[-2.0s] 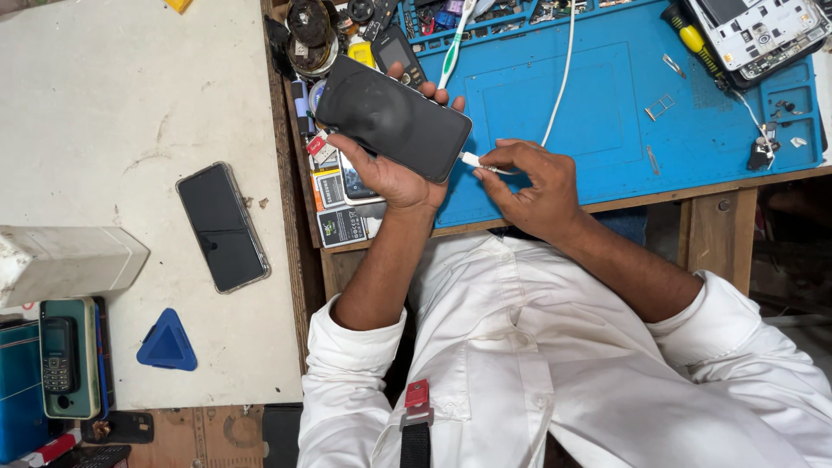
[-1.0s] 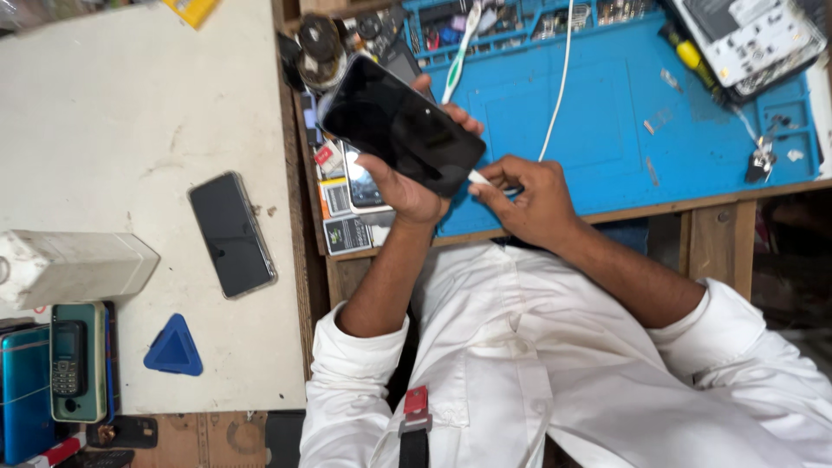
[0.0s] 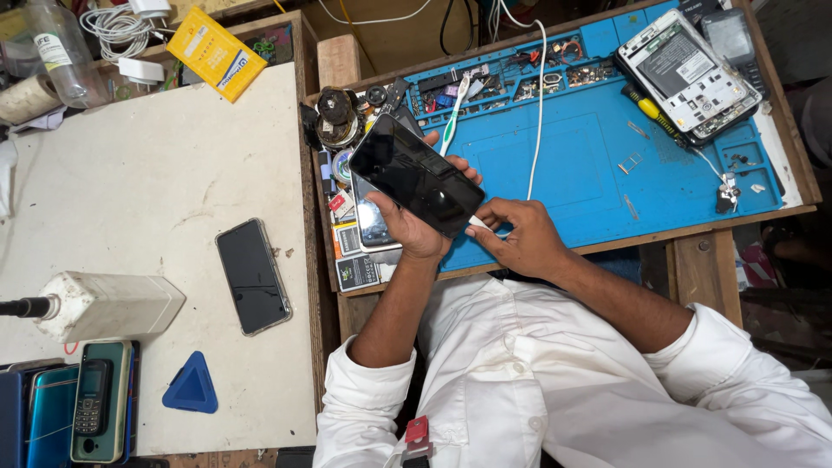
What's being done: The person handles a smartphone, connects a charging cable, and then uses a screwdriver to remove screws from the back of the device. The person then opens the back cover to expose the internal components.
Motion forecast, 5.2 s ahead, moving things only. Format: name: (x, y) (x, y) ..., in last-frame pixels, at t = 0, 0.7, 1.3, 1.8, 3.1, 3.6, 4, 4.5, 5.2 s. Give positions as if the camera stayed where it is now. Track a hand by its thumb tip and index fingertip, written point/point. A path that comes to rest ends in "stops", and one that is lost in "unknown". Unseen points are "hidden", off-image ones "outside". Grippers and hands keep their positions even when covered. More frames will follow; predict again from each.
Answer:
lavender Redmi smartphone: (416, 175) (415, 171) (420, 164) (426, 159) (425, 159) (424, 158) (424, 159) (422, 159) (433, 155)
white charging cable: (539, 137) (537, 121) (538, 122) (538, 121) (539, 117) (538, 116) (539, 118) (546, 118) (564, 111)
left hand: (364, 198)/(432, 137) (369, 184)/(428, 129) (362, 171)/(437, 120) (367, 166)/(451, 122) (368, 167)/(451, 123) (367, 165)/(452, 123) (367, 165)/(452, 122) (369, 168)/(443, 119) (384, 174)/(439, 125)
right hand: (469, 231)/(474, 224) (468, 226)/(470, 216) (468, 223)/(472, 217) (470, 219)/(474, 212) (470, 220)/(478, 214) (470, 219)/(479, 215) (469, 220)/(479, 216) (473, 213)/(479, 206) (488, 208)/(492, 197)

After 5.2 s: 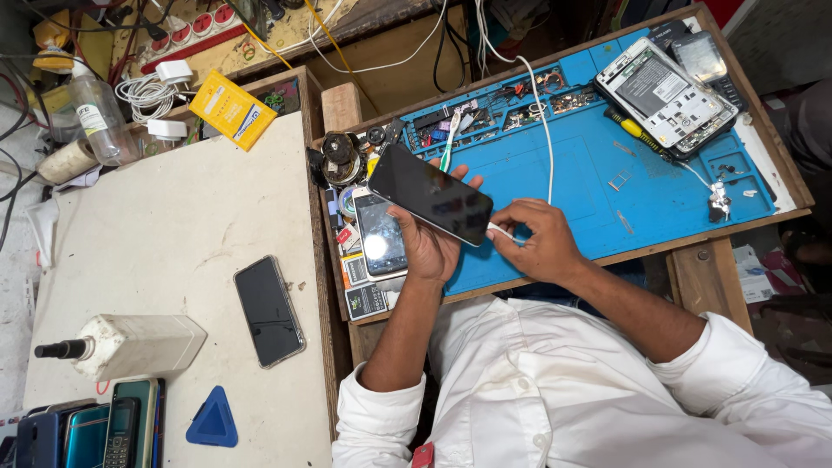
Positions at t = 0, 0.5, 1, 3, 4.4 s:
lavender Redmi smartphone: (430, 194) (430, 198) (433, 197) hidden (142, 465)
white charging cable: (549, 146) (550, 145) (552, 138) hidden outside
left hand: (385, 213)/(435, 166) (418, 216)/(430, 170) (451, 220)/(428, 165) (423, 244)/(440, 228) outside/(138, 440)
right hand: (487, 239)/(490, 229) (494, 230)/(495, 222) (497, 224)/(495, 213) outside/(304, 451) outside/(18, 467)

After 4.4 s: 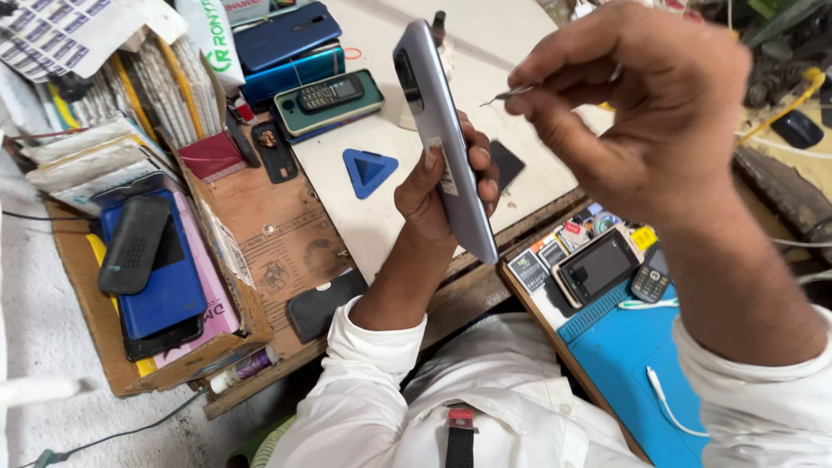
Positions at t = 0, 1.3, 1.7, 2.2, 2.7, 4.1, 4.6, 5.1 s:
lavender Redmi smartphone: (446, 140) (450, 143) (454, 144) (510, 141) (697, 386) (680, 386) (681, 352) (676, 377)
lavender phone back cover: (439, 140) (446, 143) (454, 144) (510, 141) (697, 386) (680, 386) (681, 352) (676, 377)
SIM card tray: hidden hidden hidden hidden hidden (741, 402) (776, 413) (807, 421)
thin metal ejector pin: (507, 95) (484, 61) (493, 74) hidden hidden hidden hidden hidden
left hand: (429, 154)/(467, 126) (441, 159)/(485, 142) (461, 164)/(493, 132) (520, 165)/(552, 148) (705, 396)/(722, 401) (695, 396)/(704, 401) (683, 339)/(708, 354) (681, 349)/(709, 394)
right hand: (530, 94)/(543, 79) (498, 57)/(510, 49) (514, 67)/(520, 63) (581, 168)/(621, 115) (793, 402)/(798, 389) (743, 403)/(742, 393) (755, 419)/(767, 413) (739, 426)/(791, 415)

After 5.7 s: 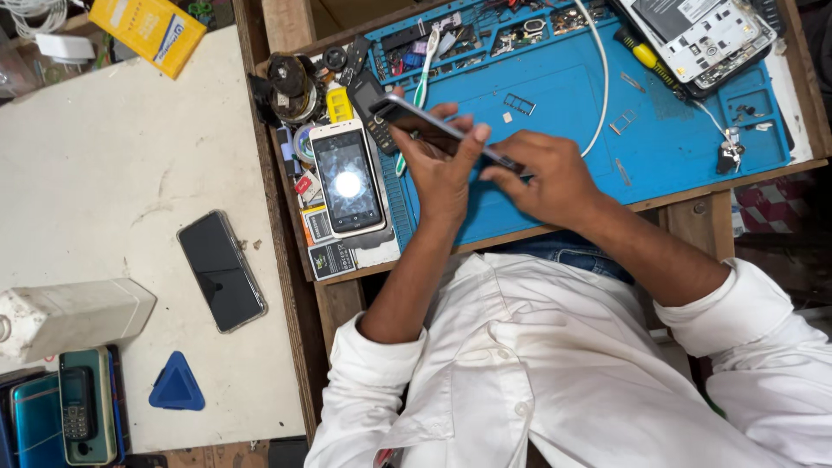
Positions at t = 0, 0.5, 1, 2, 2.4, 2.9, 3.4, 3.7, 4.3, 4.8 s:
lavender Redmi smartphone: (446, 135) (436, 132) (442, 128) (463, 140) (485, 141) (520, 157) (540, 169) (540, 172) (614, 206) (574, 208)
left hand: (482, 141)/(410, 99) (481, 138)/(426, 97) (489, 130)/(425, 87) (514, 160)/(449, 93) (535, 175)/(471, 103) (546, 194)/(499, 113) (557, 205)/(532, 125) (559, 202)/(540, 129) (568, 222)/(607, 175) (555, 205)/(573, 173)
right hand: (487, 176)/(494, 155) (501, 181)/(483, 165) (507, 172)/(494, 153) (491, 103)/(473, 63) (531, 113)/(516, 96) (583, 152)/(548, 122) (577, 152)/(531, 128) (560, 149)/(546, 138) (636, 191)/(637, 184) (602, 213)/(586, 184)

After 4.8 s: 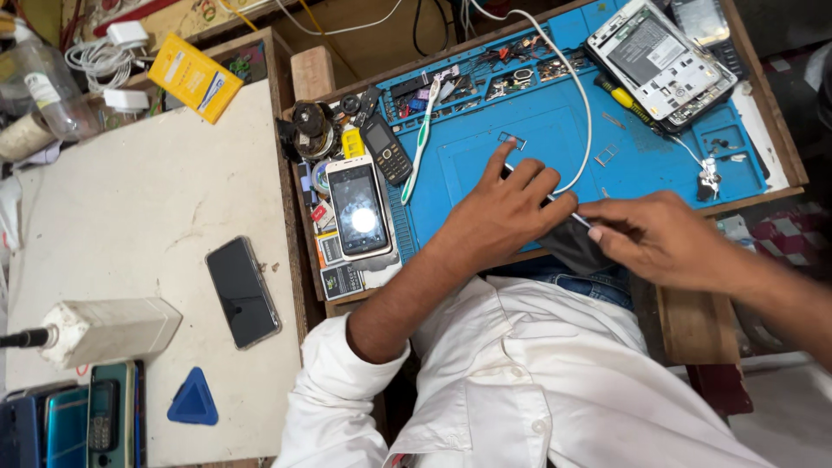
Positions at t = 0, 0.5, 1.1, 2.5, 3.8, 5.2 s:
lavender Redmi smartphone: (567, 234) (514, 195) (483, 200) (536, 254) (467, 192) (439, 208)
left hand: (549, 231)/(561, 201) (540, 229)/(455, 146) (504, 195)/(441, 152) (568, 299)/(525, 200) (490, 191)/(422, 149) (400, 207)/(407, 150)
right hand: (594, 238)/(580, 213) (548, 251)/(544, 213) (541, 253)/(519, 215) (568, 215)/(561, 215) (531, 235)/(503, 196) (512, 245)/(488, 219)

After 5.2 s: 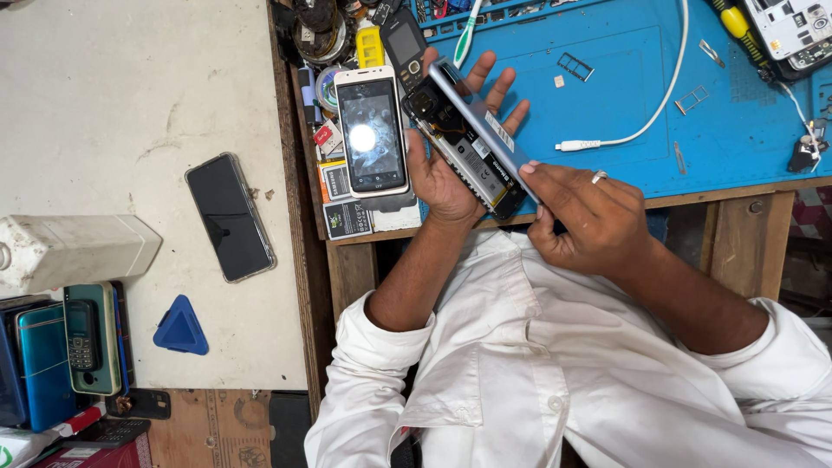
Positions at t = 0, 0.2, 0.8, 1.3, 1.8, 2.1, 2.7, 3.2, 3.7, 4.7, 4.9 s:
lavender Redmi smartphone: (465, 143) (466, 142) (448, 139) (516, 104) (563, 134) (562, 145) (564, 139) (566, 144) (569, 127) (546, 138) (546, 138)
white charging cable: (677, 72) (677, 72) (711, 56) (746, 19) stops
lavender phone back cover: (489, 130) (484, 132) (448, 139) (517, 104) (563, 133) (563, 145) (564, 127) (572, 133) (567, 144) (551, 204) (540, 196)
yellow and black screwdriver: (736, 23) (736, 23) (736, 23) (736, 23) (736, 23) (736, 23) hidden hidden (728, 65) (571, 96) (520, 101)
left hand: (417, 137)/(429, 54) (466, 151)/(431, 53) (456, 138)/(402, 59) (546, 94)/(456, 32) (522, 175)/(485, 67) (505, 188)/(500, 104) (522, 169)/(489, 111) (525, 173)/(499, 119) (515, 193)/(512, 119) (487, 238)/(502, 213) (467, 235)/(487, 201)
right hand: (549, 200)/(529, 166) (546, 202)/(526, 170) (576, 167)/(577, 143) (599, 139)/(615, 71) (600, 180)/(606, 100) (607, 183)/(597, 110) (775, 98)/(766, 80) (753, 93)/(747, 75) (738, 102)/(761, 87) (583, 153)/(641, 89) (542, 178)/(575, 116)

